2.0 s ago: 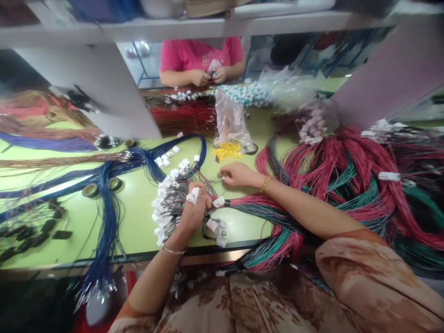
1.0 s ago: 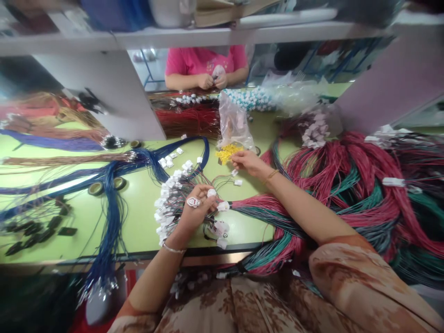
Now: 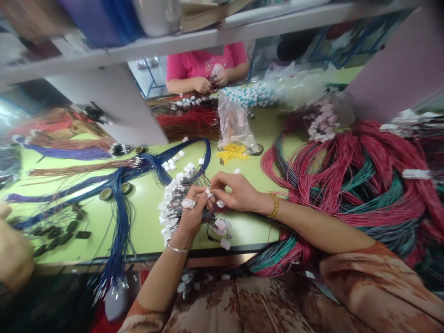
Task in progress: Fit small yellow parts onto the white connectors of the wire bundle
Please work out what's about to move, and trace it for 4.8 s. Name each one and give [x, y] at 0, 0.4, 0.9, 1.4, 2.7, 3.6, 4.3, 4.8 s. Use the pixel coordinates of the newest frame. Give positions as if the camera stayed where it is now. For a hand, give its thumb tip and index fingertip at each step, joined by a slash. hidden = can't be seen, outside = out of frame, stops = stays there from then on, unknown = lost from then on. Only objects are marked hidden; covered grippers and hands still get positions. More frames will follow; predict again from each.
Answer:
left hand: [208, 193]/[205, 193] [205, 190]/[203, 194] [216, 198]/[211, 194] [220, 216]/[206, 202] [212, 209]/[206, 200] [212, 214]/[210, 215] [241, 270]/[248, 253] unknown
right hand: [215, 191]/[215, 192] [212, 196]/[205, 197] [231, 163]/[228, 165] [231, 158]/[227, 157] [211, 197]/[209, 202] [216, 219]/[200, 213] [190, 215]/[194, 213] [195, 225]/[196, 219]

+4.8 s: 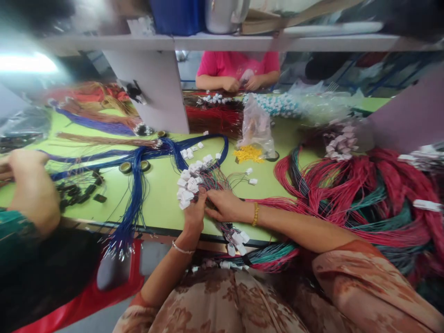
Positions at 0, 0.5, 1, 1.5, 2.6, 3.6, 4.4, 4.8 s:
small yellow part: hidden hidden [244, 150] [222, 173] hidden hidden hidden hidden
right hand: [205, 209]/[207, 204] [241, 163]/[242, 165] [244, 150]/[248, 150] [224, 174]/[223, 171] [225, 183]/[223, 184] [244, 161]/[242, 163] [223, 175]/[223, 176] [224, 182]/[222, 182]

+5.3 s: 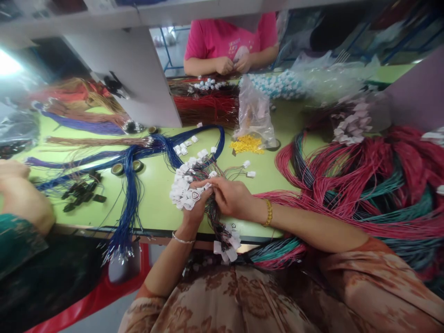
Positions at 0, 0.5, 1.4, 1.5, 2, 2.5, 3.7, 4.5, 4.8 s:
small yellow part: hidden hidden hidden hidden [235, 145] [218, 167] hidden hidden hidden
small yellow part: hidden hidden hidden hidden hidden hidden hidden [240, 145] [223, 160]
right hand: [215, 190]/[204, 186] [205, 184]/[207, 182] [235, 160]/[233, 164] [240, 153]/[236, 155] [238, 147]/[240, 150] [218, 168]/[219, 166] [213, 182]/[204, 179] [241, 148]/[242, 150] [222, 160]/[224, 163]

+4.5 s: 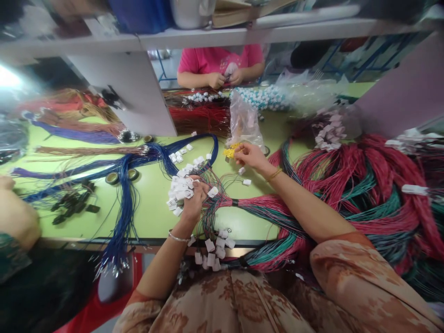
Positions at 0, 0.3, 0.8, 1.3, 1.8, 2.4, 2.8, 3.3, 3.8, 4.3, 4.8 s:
wire bundle with white connectors: [189, 185] [189, 186] [189, 188] [188, 185] [188, 184] [188, 184] [194, 195] [193, 192] [193, 192] stops
small yellow part: [233, 153] [217, 168] [208, 176] hidden hidden hidden hidden hidden hidden hidden hidden
right hand: [234, 155]/[235, 157] [217, 167]/[219, 170] [208, 179]/[209, 178] [211, 181]/[208, 185] [211, 183]/[207, 187] [208, 190]/[205, 189] [228, 230]/[226, 233] [255, 159]/[255, 160] [256, 162]/[252, 161] [248, 162]/[249, 163] [223, 181]/[222, 182]

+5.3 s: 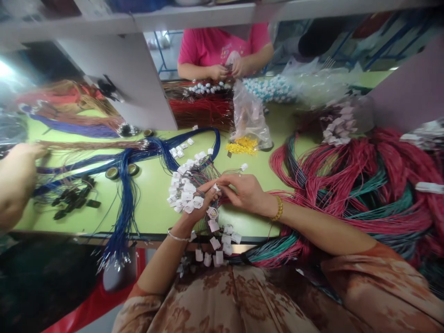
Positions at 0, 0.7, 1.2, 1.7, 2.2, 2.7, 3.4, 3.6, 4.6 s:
small yellow part: hidden hidden hidden [240, 156] [221, 176] hidden hidden hidden hidden
left hand: [218, 188]/[223, 186] [215, 184]/[209, 186] [204, 180]/[211, 186] unknown
right hand: [221, 186]/[215, 186] [228, 179]/[221, 173] [257, 156]/[258, 158] [238, 156]/[240, 157] [224, 176]/[225, 175] [222, 184]/[217, 187] [221, 188]/[214, 188] [216, 199]/[205, 192] [256, 155]/[254, 155]

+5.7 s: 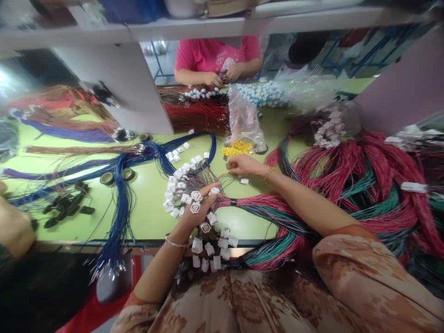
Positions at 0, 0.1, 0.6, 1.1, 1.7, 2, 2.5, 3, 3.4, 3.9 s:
small yellow part: hidden hidden [223, 166] [217, 174] [210, 182] hidden hidden hidden hidden hidden
small yellow part: hidden hidden hidden hidden hidden hidden hidden hidden [235, 155] [216, 176]
left hand: [216, 194]/[220, 185] [215, 193]/[219, 184] [212, 191]/[214, 179] [212, 191]/[211, 178] [214, 193]/[207, 187] [214, 192]/[208, 188] [209, 188]/[205, 186] [203, 185]/[200, 193] [196, 188]/[187, 185] [209, 189]/[209, 179]
right hand: [231, 172]/[232, 172] [231, 171]/[233, 172] [221, 169]/[225, 164] [216, 175]/[217, 173] [215, 185]/[213, 185] [215, 187]/[212, 184] [217, 180]/[211, 179] [245, 160]/[247, 163] [233, 157]/[236, 155] [217, 179]/[215, 178]

